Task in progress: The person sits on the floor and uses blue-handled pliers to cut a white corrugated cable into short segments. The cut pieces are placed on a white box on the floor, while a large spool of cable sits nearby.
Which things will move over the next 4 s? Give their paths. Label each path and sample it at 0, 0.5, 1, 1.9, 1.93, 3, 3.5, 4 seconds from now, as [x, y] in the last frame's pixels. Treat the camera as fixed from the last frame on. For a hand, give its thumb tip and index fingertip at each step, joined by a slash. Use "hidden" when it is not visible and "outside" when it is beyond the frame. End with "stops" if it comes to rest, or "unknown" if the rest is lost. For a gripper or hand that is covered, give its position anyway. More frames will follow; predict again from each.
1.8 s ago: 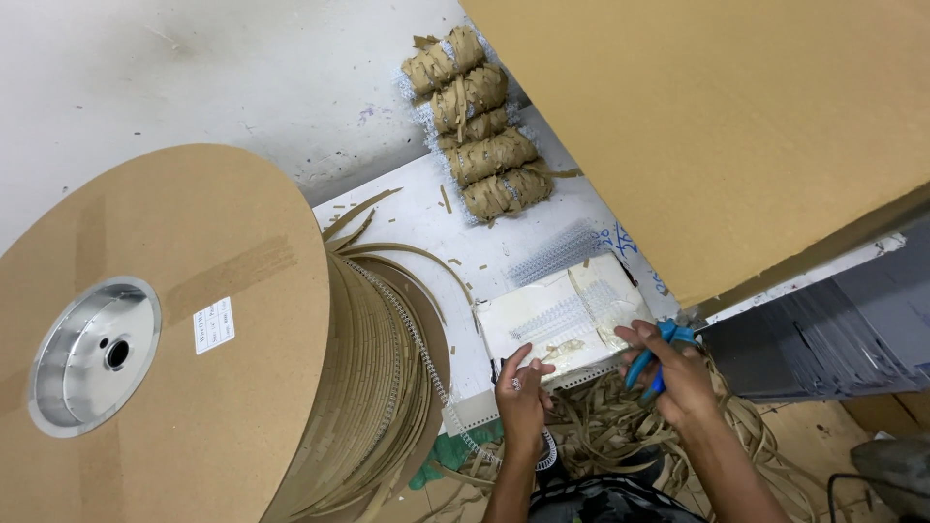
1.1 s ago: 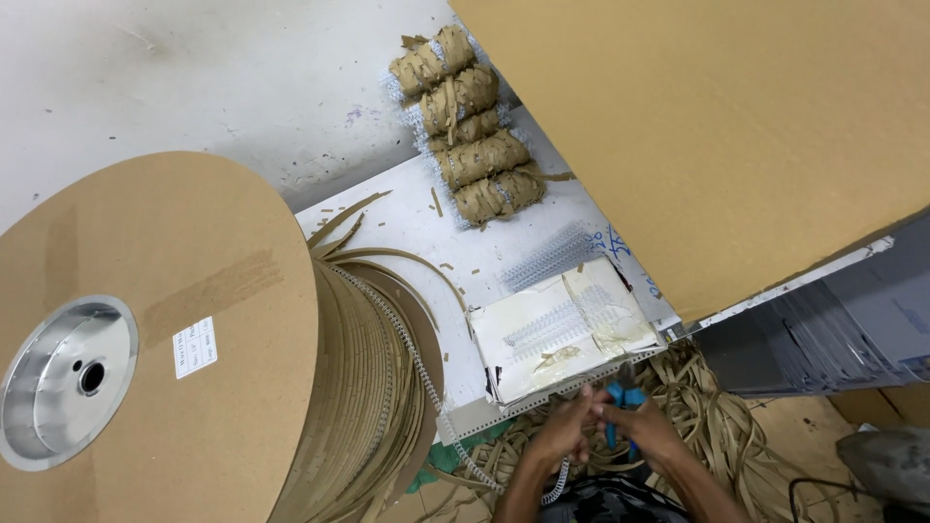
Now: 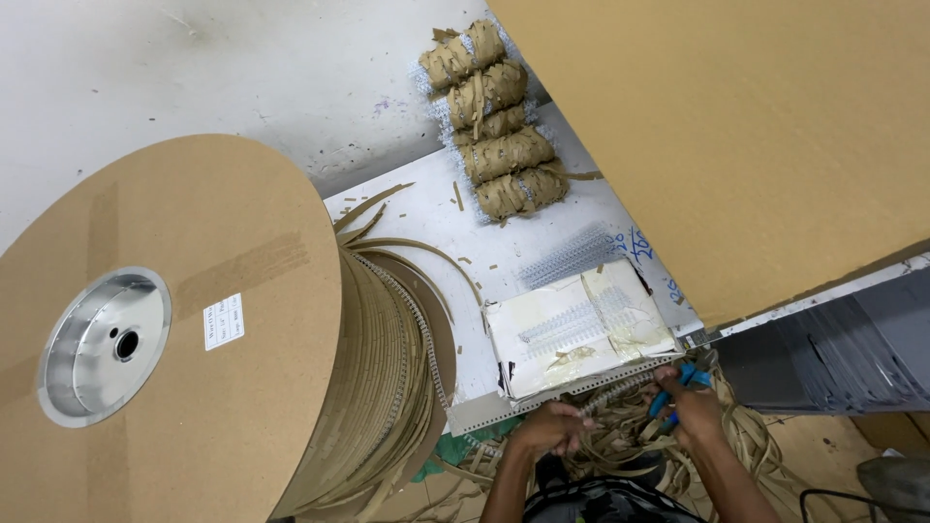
blue-handled pliers: [679, 384] [688, 373] [619, 411] [632, 408] [641, 406] [675, 353] [619, 395] [630, 446]
long white corrugated cable: [589, 410] [565, 399] [567, 442] [585, 447] [583, 446] [539, 388] [571, 416] [582, 455]
bunch of white cable segments: [573, 323] [573, 323] [573, 323] [573, 323] [573, 323] [573, 323] [573, 323] [592, 316]
white cable segment: hidden hidden hidden [629, 376] [631, 377] [603, 368] [586, 337] hidden
left hand: [593, 424]/[590, 429] [574, 392]/[581, 422] [575, 404]/[588, 409] [582, 392]/[585, 394] [582, 392]/[584, 392] [563, 367]/[563, 364] [564, 371]/[580, 359] [602, 346]/[577, 309]
right hand: [659, 370]/[661, 380] [663, 359]/[677, 371] [603, 420]/[605, 409] [606, 409]/[621, 429] [616, 399]/[626, 422] [652, 341]/[648, 346] [587, 417]/[581, 401] [604, 444]/[592, 452]

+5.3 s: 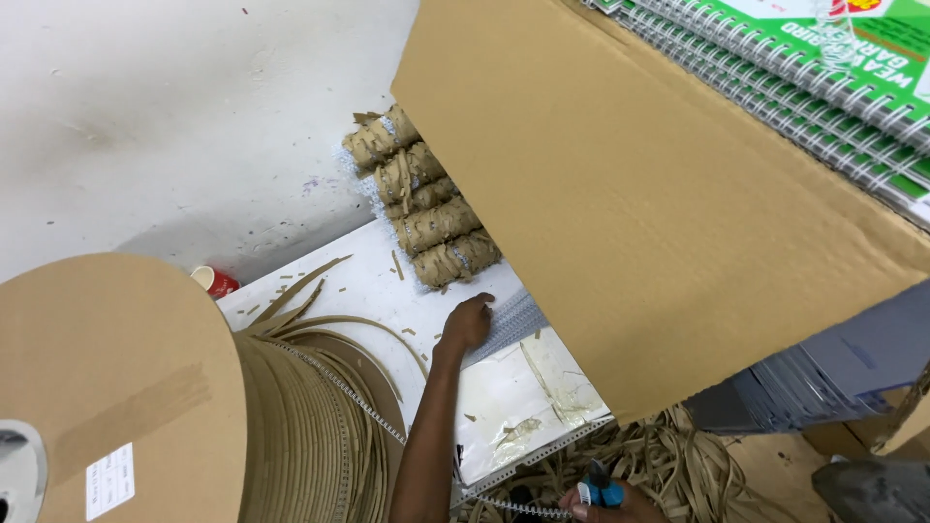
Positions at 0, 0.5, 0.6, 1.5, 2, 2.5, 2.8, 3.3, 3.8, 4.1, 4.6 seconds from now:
blue-handled pliers: [600, 490] [557, 503] outside [616, 479] [575, 476] [592, 492] [609, 470] [629, 449] [632, 425] [627, 428] [587, 462]
long white corrugated cable: [511, 506] outside outside outside outside outside [569, 508] [575, 497] [540, 481] [521, 466] outside
left hand: [486, 308]/[493, 299] [506, 505]/[499, 504] outside/[509, 521] outside unknown
right hand: [585, 496]/[564, 491] outside outside [580, 488]/[561, 479] [559, 492]/[542, 497] [570, 512]/[555, 506] [581, 482]/[572, 469] [601, 441]/[604, 448] [603, 415]/[616, 420] [603, 417]/[611, 421] [569, 472]/[572, 489]

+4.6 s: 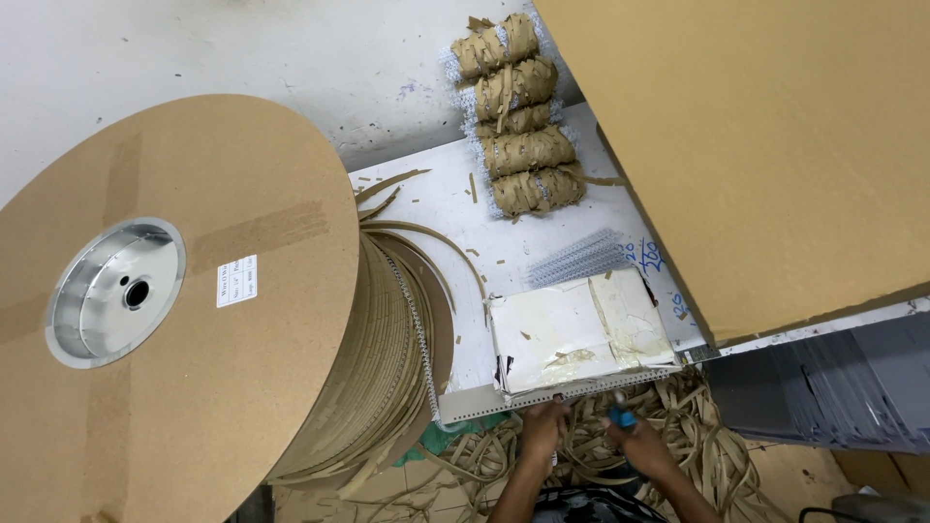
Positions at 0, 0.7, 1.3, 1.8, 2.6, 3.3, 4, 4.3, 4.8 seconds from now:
blue-handled pliers: [622, 414] [585, 418] [669, 394] [664, 370] [679, 386] [628, 412] [589, 422] [671, 400] [675, 390]
long white corrugated cable: [554, 453] [568, 461] [584, 447] [557, 456] [575, 424] [556, 441] [578, 478] [573, 452] [600, 466]
white cable segment: hidden hidden [615, 384] [594, 369] [564, 326] stops
left hand: [564, 405]/[573, 401] [574, 391]/[579, 400] [576, 398]/[578, 393] [550, 382]/[558, 369] [581, 438]/[580, 444] [559, 401]/[574, 414] [575, 389]/[580, 400] [572, 392]/[573, 394] [570, 394]/[573, 391]
right hand: [602, 418]/[599, 434] [570, 430]/[582, 444] [644, 376]/[643, 379] [635, 358]/[631, 355] [650, 371]/[653, 380] [608, 413]/[604, 431] [578, 423]/[582, 449] [661, 370]/[648, 385] [659, 368]/[658, 374]

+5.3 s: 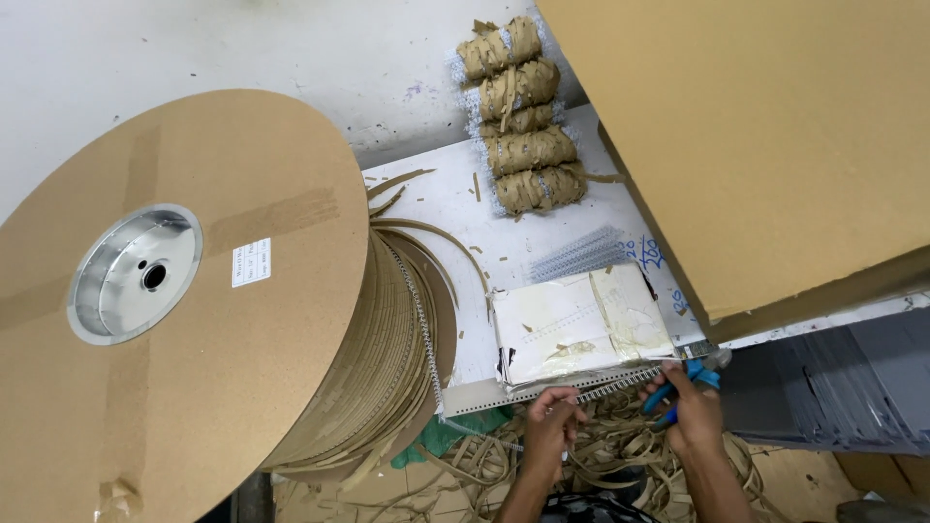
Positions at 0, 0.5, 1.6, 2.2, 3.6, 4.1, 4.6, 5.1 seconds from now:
blue-handled pliers: [689, 378] [598, 394] [695, 375] [588, 407] [669, 385] [661, 347] [608, 402] [683, 380]
long white corrugated cable: [501, 442] [497, 436] [551, 466] [563, 466] [588, 449] [552, 454] [569, 449] [554, 418]
white cable segment: [618, 385] [573, 325] [573, 325] [573, 325] [573, 325] hidden hidden hidden
white cable segment: hidden hidden hidden hidden [617, 379] [587, 350] [576, 329] hidden
left hand: [574, 398]/[581, 393] [570, 369]/[601, 391] [564, 389]/[566, 417] [565, 394]/[571, 392] [578, 388]/[580, 386] [553, 356]/[560, 349] [585, 365]/[609, 411] [574, 426]/[568, 427]
right hand: [664, 364]/[668, 371] [577, 414]/[579, 427] [664, 365]/[672, 372] [589, 424]/[584, 406] [651, 367]/[650, 370] [639, 337]/[629, 331] [584, 417]/[590, 427] [658, 365]/[670, 372]

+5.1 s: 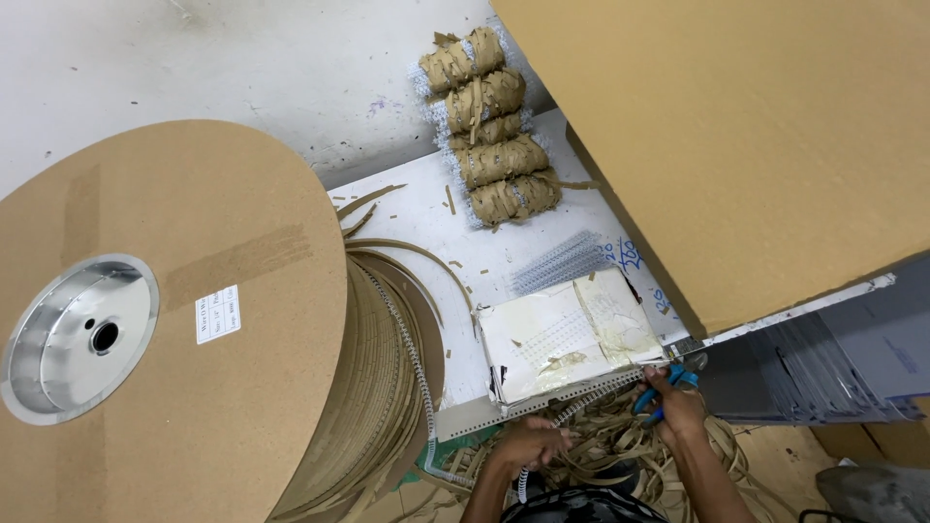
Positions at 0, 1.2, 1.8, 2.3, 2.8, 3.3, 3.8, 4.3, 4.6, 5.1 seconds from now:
blue-handled pliers: [671, 381] [578, 423] [668, 383] [659, 347] [597, 404] [670, 382] [668, 384] [579, 418] [579, 421] [589, 427]
long white corrugated cable: [549, 431] [574, 475] [584, 464] [565, 463] [498, 446] [565, 431] [538, 484] [565, 486] [564, 487] [577, 482]
white cable segment: hidden hidden [608, 381] [583, 356] [565, 343] hidden hidden hidden hidden hidden
left hand: [570, 439]/[564, 440] [568, 395]/[568, 410] [571, 402]/[571, 399] [547, 372]/[544, 361] [576, 376]/[599, 412] [582, 435]/[580, 448] [553, 398]/[555, 429] [561, 407]/[566, 408] [559, 411]/[565, 404] [572, 396]/[577, 407]
right hand: [646, 367]/[658, 374] [568, 430]/[572, 448] [647, 369]/[644, 375] [640, 336]/[636, 335] [579, 427]/[580, 426] [646, 366]/[654, 374] [641, 372]/[645, 386] [588, 435]/[573, 424] [578, 435]/[571, 425] [574, 438]/[577, 447]

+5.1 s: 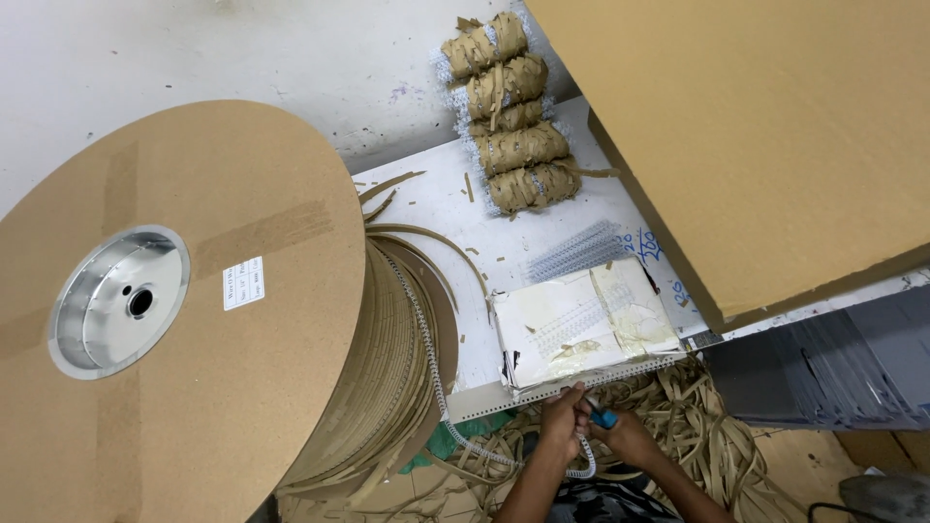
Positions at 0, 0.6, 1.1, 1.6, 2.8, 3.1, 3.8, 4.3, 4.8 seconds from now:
blue-handled pliers: [600, 415] [683, 383] [660, 336] [616, 408] [679, 373] [659, 391] [591, 408] [669, 381] [676, 365]
long white corrugated cable: [586, 468] [586, 467] [578, 444] [564, 475] [549, 473] [506, 468] [577, 478] [584, 474] [507, 453]
white cable segment: [628, 370] [621, 383] [584, 331] [575, 321] hidden hidden hidden hidden hidden
left hand: [584, 383]/[589, 394] [583, 393]/[589, 392] [560, 353]/[551, 338] [592, 371]/[613, 429] [568, 385]/[572, 414] [568, 389]/[570, 412] [579, 380]/[583, 396] [580, 390]/[582, 386] [562, 383]/[567, 382]
right hand: [585, 426]/[587, 435] [660, 368]/[661, 369] [637, 327]/[628, 321] [596, 429]/[598, 437] [653, 358]/[666, 368] [641, 377]/[645, 401] [583, 418]/[591, 435] [651, 360]/[649, 369] [650, 353]/[653, 359]

